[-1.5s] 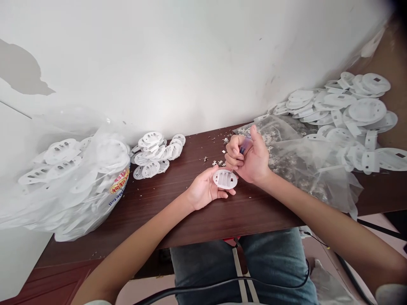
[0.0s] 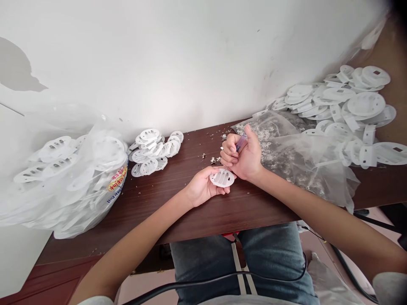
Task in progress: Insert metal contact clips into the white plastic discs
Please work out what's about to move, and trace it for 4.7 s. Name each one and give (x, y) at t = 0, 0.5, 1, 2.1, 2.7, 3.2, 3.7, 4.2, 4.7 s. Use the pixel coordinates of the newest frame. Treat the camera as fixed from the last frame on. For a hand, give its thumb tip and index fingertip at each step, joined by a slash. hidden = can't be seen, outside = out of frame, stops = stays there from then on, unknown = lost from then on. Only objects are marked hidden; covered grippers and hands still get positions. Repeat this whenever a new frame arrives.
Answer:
white slotted plastic disc: (222, 177) (223, 178) (221, 178) (205, 157) (200, 150) (200, 151) (203, 154) (199, 150) (194, 149)
purple-handled screwdriver: (240, 146) (237, 148) (237, 154) (219, 154) (215, 156) (213, 156) (214, 154) (215, 152) (231, 139)
left hand: (221, 170)/(232, 173) (221, 170)/(231, 176) (221, 171)/(228, 174) (205, 160)/(210, 152) (205, 153)/(206, 153) (206, 153)/(206, 153) (209, 159)/(207, 166) (205, 151)/(204, 151) (202, 148)/(198, 147)
right hand: (250, 119)/(238, 150) (245, 123)/(235, 154) (245, 128)/(235, 157) (210, 146)/(217, 156) (214, 155)/(216, 159) (213, 156)/(216, 160) (216, 160)/(216, 162) (215, 153)/(220, 155) (225, 142)/(226, 145)

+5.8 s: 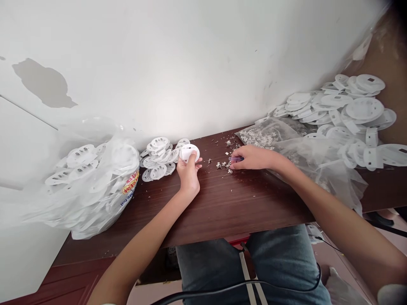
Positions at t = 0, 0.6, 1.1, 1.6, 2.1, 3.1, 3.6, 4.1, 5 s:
white slotted plastic disc: (189, 153) (193, 155) (192, 155) (198, 157) (194, 153) (199, 154) (218, 163) (218, 165) (220, 170)
purple-handled screwdriver: (237, 158) (230, 162) (203, 200) (205, 194) (231, 148) (243, 144) (243, 137) (227, 154) (226, 159)
left hand: (196, 151)/(191, 151) (196, 153)/(193, 154) (193, 153)/(192, 154) (200, 155)/(198, 157) (198, 152)/(195, 151) (203, 152)/(201, 150) (214, 165)/(217, 162) (213, 169)/(215, 165) (216, 170)/(216, 170)
right hand: (233, 167)/(236, 167) (229, 166)/(230, 167) (202, 200)/(207, 195) (204, 195)/(208, 191) (227, 149)/(230, 155) (245, 147)/(246, 150) (240, 142)/(240, 142) (223, 160)/(223, 160) (221, 164)/(219, 166)

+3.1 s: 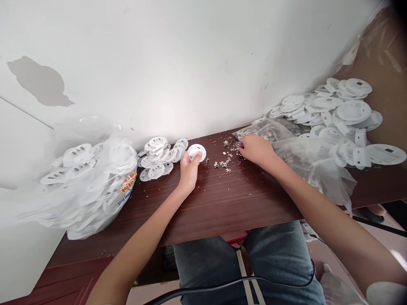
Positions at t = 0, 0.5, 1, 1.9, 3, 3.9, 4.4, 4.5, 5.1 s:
white slotted plastic disc: (196, 153) (215, 162) (216, 165) (218, 169) (216, 171) (215, 169) (215, 169) (214, 168) (202, 153)
purple-handled screwdriver: (240, 144) (239, 138) (224, 154) (223, 159) (221, 158) (222, 156) (222, 154) (222, 154) (218, 159)
left hand: (201, 152)/(199, 150) (211, 165)/(214, 161) (211, 169)/(212, 165) (213, 170)/(214, 169) (215, 171)/(217, 167) (212, 169)/(215, 165) (212, 172)/(213, 164) (212, 171)/(212, 163) (212, 157)/(199, 153)
right hand: (242, 148)/(242, 150) (237, 142)/(236, 143) (220, 159)/(220, 160) (218, 163)/(217, 166) (218, 164)/(223, 167) (217, 162)/(221, 165) (217, 161)/(220, 165) (216, 160)/(220, 163) (215, 160)/(215, 165)

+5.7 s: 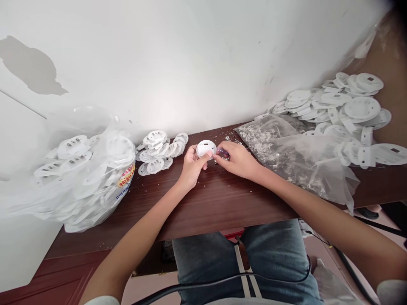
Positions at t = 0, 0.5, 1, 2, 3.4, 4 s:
purple-handled screwdriver: (223, 154) (221, 155) (220, 155) (216, 158) hidden hidden

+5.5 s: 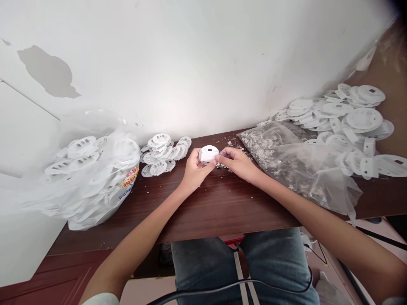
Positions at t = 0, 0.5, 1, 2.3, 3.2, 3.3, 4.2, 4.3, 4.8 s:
white slotted plastic disc: (209, 154) (209, 158) (212, 159) (153, 139) stops
purple-handled screwdriver: (228, 158) (231, 160) (228, 155) (230, 159) (218, 164) (217, 164) (235, 142) stops
white slotted plastic disc: hidden hidden hidden hidden (332, 113) (338, 110) (226, 137) (218, 139) (218, 148)
left hand: (218, 160)/(209, 154) (213, 162)/(211, 160) (219, 169)/(208, 147) (161, 137)/(152, 136) (316, 128)/(351, 121) (325, 124)/(360, 124) (223, 137)/(219, 136) (217, 141)/(212, 141) (221, 152)/(210, 152)
right hand: (216, 157)/(223, 162) (218, 151)/(221, 160) (217, 156)/(226, 159) (221, 146)/(214, 157) unknown

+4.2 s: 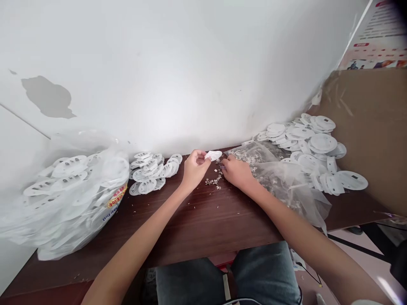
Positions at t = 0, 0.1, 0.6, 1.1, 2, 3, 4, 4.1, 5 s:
purple-handled screwdriver: (223, 160) (223, 160) (224, 161) (225, 162) (224, 163) (224, 166) (225, 166) (224, 165) (219, 172)
white slotted plastic disc: (214, 156) (206, 158) (207, 166) (206, 163) (206, 172) (208, 172) (209, 172) (208, 169) (201, 171)
left hand: (210, 157)/(207, 155) (206, 160)/(201, 160) (209, 170)/(200, 170) (207, 169)/(200, 170) (200, 164)/(212, 166) (201, 165)/(213, 168) (199, 162)/(210, 167) (199, 163)/(210, 167) (209, 174)/(206, 173)
right hand: (224, 167)/(223, 165) (224, 168)/(224, 168) (228, 168)/(226, 168) (212, 163)/(213, 165) (211, 166)/(212, 166) (213, 167)/(209, 165) (211, 166)/(213, 165) (211, 166)/(213, 166) (205, 173)/(208, 173)

